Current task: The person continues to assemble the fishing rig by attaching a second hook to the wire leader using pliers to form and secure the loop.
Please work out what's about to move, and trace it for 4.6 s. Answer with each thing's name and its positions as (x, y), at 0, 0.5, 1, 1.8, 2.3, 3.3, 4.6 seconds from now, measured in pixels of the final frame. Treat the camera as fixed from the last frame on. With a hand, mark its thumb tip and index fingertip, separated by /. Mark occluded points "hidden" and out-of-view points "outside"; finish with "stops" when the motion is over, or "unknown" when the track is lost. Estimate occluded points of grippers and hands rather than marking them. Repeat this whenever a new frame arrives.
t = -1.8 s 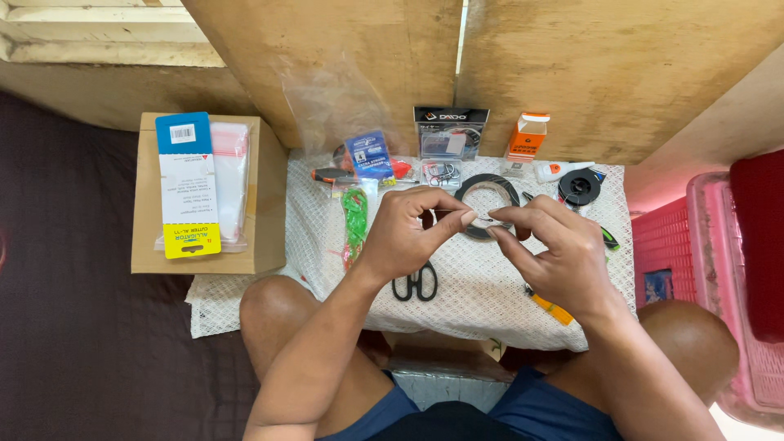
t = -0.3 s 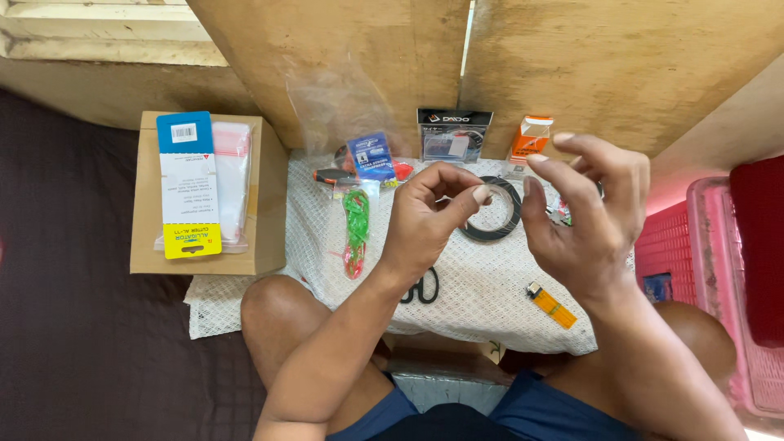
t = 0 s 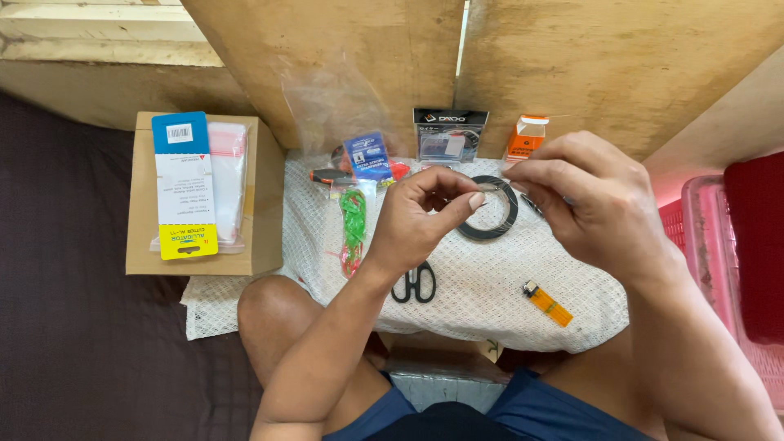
small metal fishing hook: (485, 202) (481, 205) hidden hidden (448, 256) hidden (471, 191)
thin wire leader: (496, 187) (490, 186) (488, 178) (487, 183) (489, 161) (504, 185) (485, 191)
left hand: (480, 197)/(477, 195) (477, 199)/(471, 198) (457, 187)/(453, 188) (479, 226)/(481, 176) (443, 182)/(444, 175) (443, 242)/(449, 238) (456, 167)/(457, 178)
right hand: (517, 172)/(509, 169) (507, 171)/(502, 166) (525, 173)/(518, 171) (506, 182)/(507, 179) (530, 154)/(533, 156) (520, 190)/(521, 186) (498, 195)/(511, 199)

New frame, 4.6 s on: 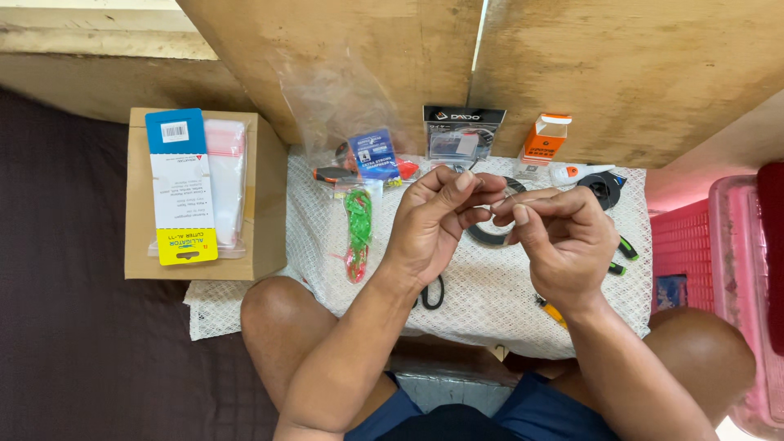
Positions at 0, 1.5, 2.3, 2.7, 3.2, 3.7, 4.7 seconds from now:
small metal fishing hook: (486, 206) (502, 210) (487, 225) (496, 224) (486, 231) (479, 230) (464, 215)
thin wire leader: (500, 202) (497, 192) (491, 220) (517, 212) (504, 220) (487, 223) (502, 194)
left hand: (469, 175)/(470, 186) (452, 186)/(452, 197) (480, 227)/(486, 218) (464, 222)/(461, 227) (423, 194)/(429, 178) (474, 230)/(473, 230) (456, 213)/(446, 214)
right hand: (514, 208)/(529, 212) (534, 190)/(536, 191) (496, 217)/(492, 214) (518, 211)/(516, 211) (504, 216)/(503, 214) (492, 217)/(491, 215) (530, 197)/(536, 195)

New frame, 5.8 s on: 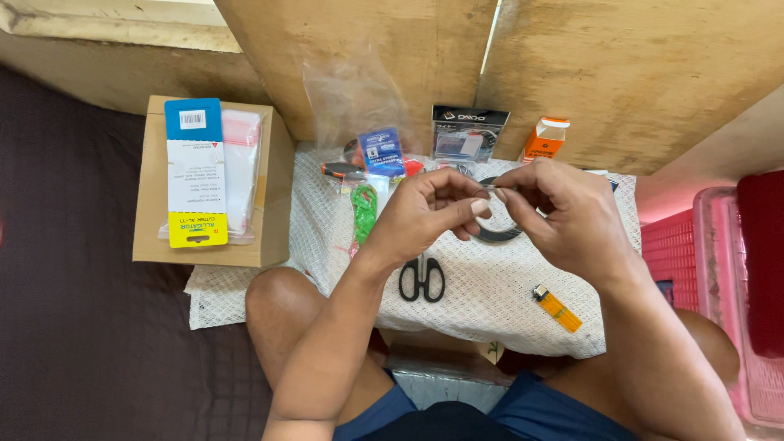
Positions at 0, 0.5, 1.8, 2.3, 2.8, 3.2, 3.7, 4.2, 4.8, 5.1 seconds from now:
left hand: (483, 203)/(480, 194) (483, 200)/(485, 197) (482, 190)/(483, 185) (478, 188)/(480, 182) (479, 194)/(483, 188) (488, 199)/(488, 186) (484, 194)/(486, 191) (477, 185)/(480, 180) (490, 204)/(489, 169) (489, 194)/(493, 185)
right hand: (503, 193)/(501, 190) (507, 194)/(497, 189) (494, 192)/(494, 178) (490, 188)/(486, 184) (496, 189)/(491, 192) (505, 189)/(496, 193) (501, 191)/(496, 193) (501, 193)/(498, 189) (508, 188)/(504, 189) (511, 191)/(505, 195)

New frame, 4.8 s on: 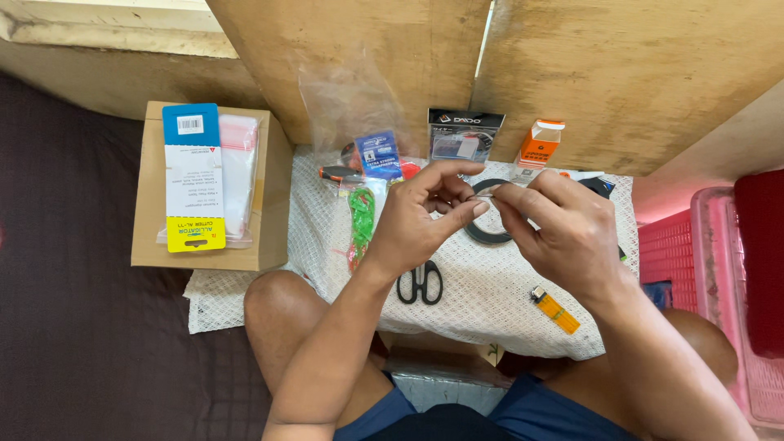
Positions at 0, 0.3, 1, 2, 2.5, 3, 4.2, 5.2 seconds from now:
small metal fishing hook: (480, 200) (486, 196) (490, 207) (484, 207) (484, 210) (476, 198) (486, 205) (490, 212)
left hand: (484, 205)/(482, 171) (482, 196)/(486, 187) (484, 212)/(485, 201) (476, 210)/(480, 207) (477, 213)/(480, 205) (473, 195)/(475, 197) (480, 201)/(486, 202) (479, 204)/(485, 207)
right hand: (501, 190)/(497, 191) (505, 193)/(498, 197) (504, 202)/(495, 209) (496, 206)/(489, 208) (500, 205)/(491, 209) (496, 206)/(488, 207) (497, 220)/(494, 223) (501, 188)/(498, 193)

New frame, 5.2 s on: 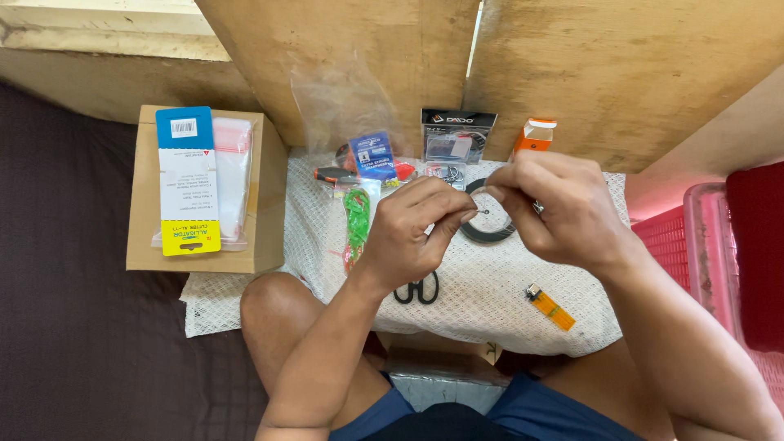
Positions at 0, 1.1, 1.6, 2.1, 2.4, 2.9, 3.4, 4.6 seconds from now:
small metal fishing hook: (483, 212) hidden hidden hidden (473, 205) (477, 207) (482, 209) (467, 195)
thin wire leader: (480, 194) (472, 197) (478, 197) (469, 204) (472, 216) (475, 211) (482, 192) (469, 193)
left hand: (472, 204)/(478, 207) (462, 192)/(469, 195) (470, 197)/(476, 199) (460, 199)/(466, 202) (464, 199)/(471, 202) (464, 207)/(470, 210) (472, 202)/(477, 205) (460, 194)/(461, 194)
right hand: (493, 188)/(490, 193) (469, 214)/(466, 215) (486, 208)/(483, 212) (463, 213)/(461, 213) (475, 233)/(474, 237) (470, 203)/(466, 207) (492, 190)/(491, 193) (473, 187)/(472, 194)

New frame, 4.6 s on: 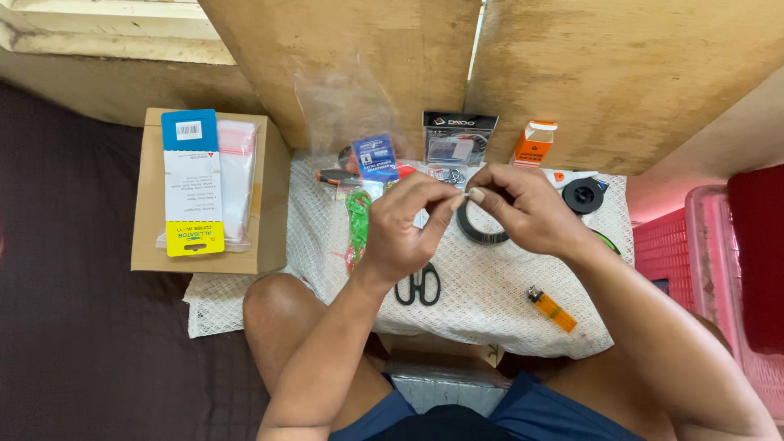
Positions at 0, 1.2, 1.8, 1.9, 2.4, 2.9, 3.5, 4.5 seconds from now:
small metal fishing hook: (466, 196) (326, 138) (314, 134) (316, 134) (311, 134) (284, 134) (279, 138) (464, 191)
thin wire leader: (468, 195) (448, 159) (480, 150) (483, 149) (475, 152) (453, 154) (453, 160) (491, 212)
left hand: (459, 195)/(460, 195) (315, 140)/(322, 140) (304, 138)/(310, 136) (306, 137)/(312, 137) (302, 136)/(307, 139) (280, 137)/(284, 137) (271, 141)/(275, 139) (458, 203)/(455, 192)
right hand: (472, 189)/(471, 196) (579, 182)/(577, 192) (655, 168)/(649, 172) (661, 168)/(657, 170) (647, 170)/(643, 174) (625, 177)/(624, 181) (633, 184)/(635, 194) (526, 223)/(534, 209)

